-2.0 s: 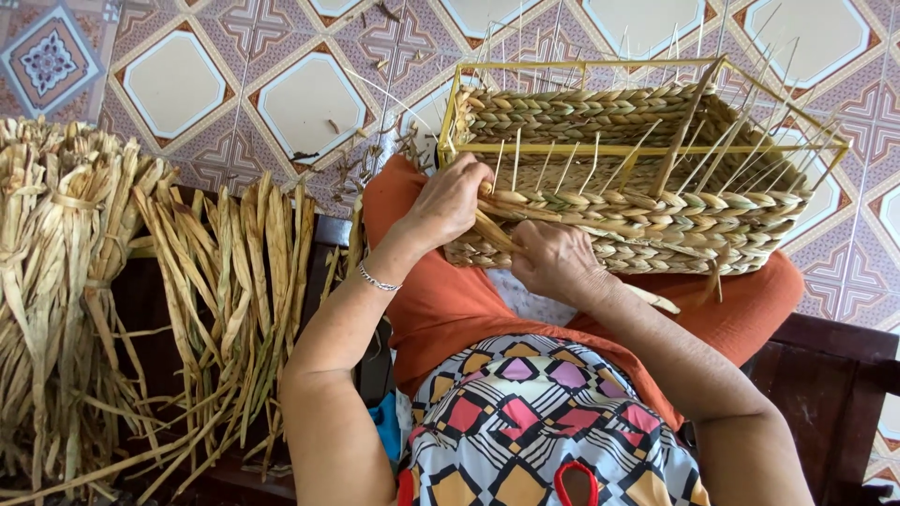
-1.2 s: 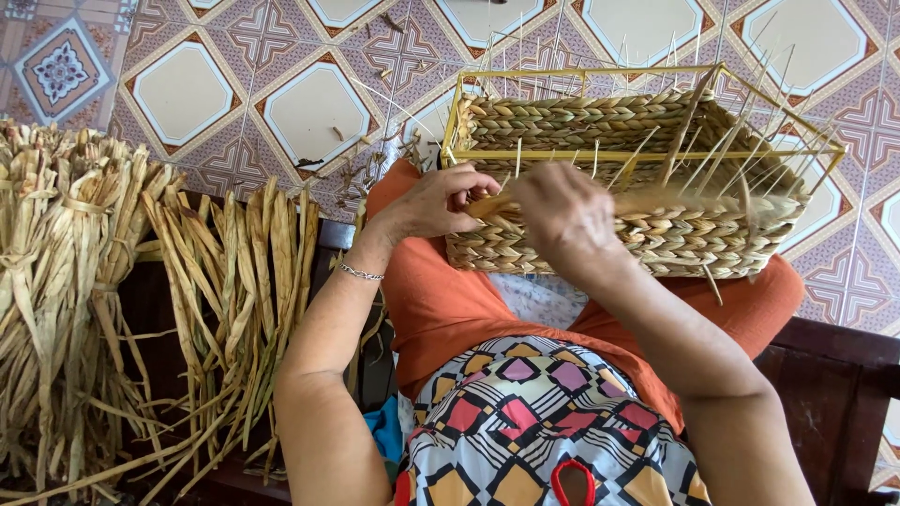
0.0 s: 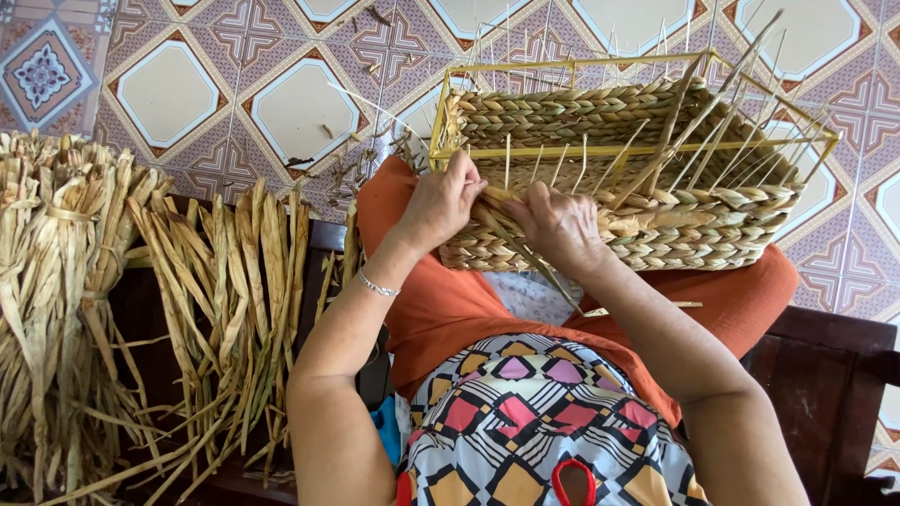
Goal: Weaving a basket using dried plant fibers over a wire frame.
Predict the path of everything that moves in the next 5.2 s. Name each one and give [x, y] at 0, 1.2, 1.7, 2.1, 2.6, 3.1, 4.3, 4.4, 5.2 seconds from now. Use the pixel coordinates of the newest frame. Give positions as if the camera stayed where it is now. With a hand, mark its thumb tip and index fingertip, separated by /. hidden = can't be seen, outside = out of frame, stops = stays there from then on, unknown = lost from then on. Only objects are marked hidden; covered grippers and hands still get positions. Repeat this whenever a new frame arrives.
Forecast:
dried plant fiber weaving strands: [523, 214] [519, 178] [529, 191] [530, 189] [534, 193] [536, 194] [543, 205] [544, 204] [539, 195]
left hand: [482, 179]/[470, 175] [467, 195]/[464, 141] [462, 189]/[464, 148] [461, 193]/[462, 152] [464, 189]/[463, 183] [481, 194]/[478, 183] [486, 176]/[475, 171] [482, 169]/[477, 167] [505, 230]/[506, 201]
right hand: [513, 205]/[536, 208] [501, 164]/[512, 162] [475, 207]/[480, 195] [471, 205]/[479, 204] [475, 206]/[479, 207] [478, 215]/[482, 213] [543, 210]/[551, 207] [522, 236]/[530, 223] [536, 182]/[540, 171]

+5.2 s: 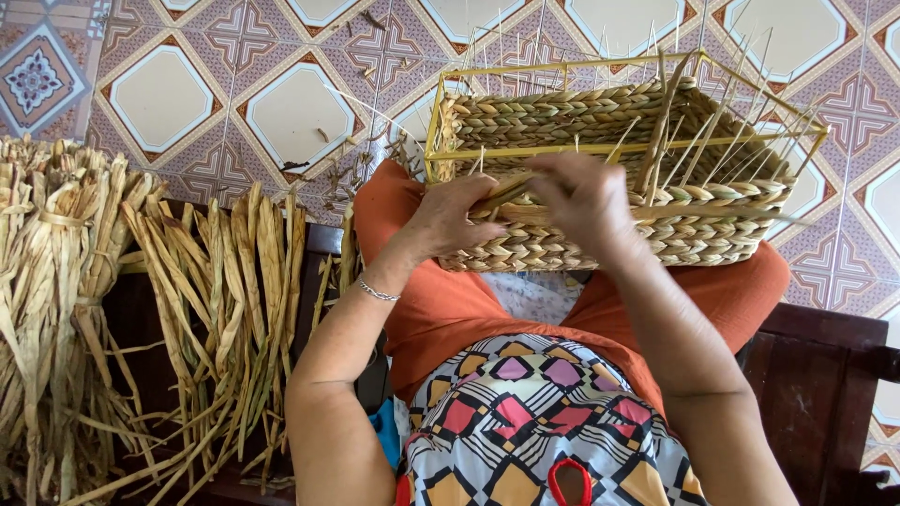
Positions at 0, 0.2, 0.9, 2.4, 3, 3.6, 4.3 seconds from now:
dried plant fiber weaving strands: [534, 194] [537, 187] [547, 217] [562, 213] [562, 193] [567, 210] [560, 190]
left hand: [501, 230]/[502, 201] [508, 201]/[504, 174] [500, 181]/[495, 183] [503, 212]/[517, 195] [507, 211]/[507, 196] [515, 189]/[515, 173] [526, 213]/[520, 188]
right hand: [531, 181]/[535, 170] [548, 180]/[554, 169] [552, 219]/[576, 220] [564, 219]/[563, 209] [520, 212]/[526, 216] [545, 232]/[537, 223] [573, 176]/[576, 172]

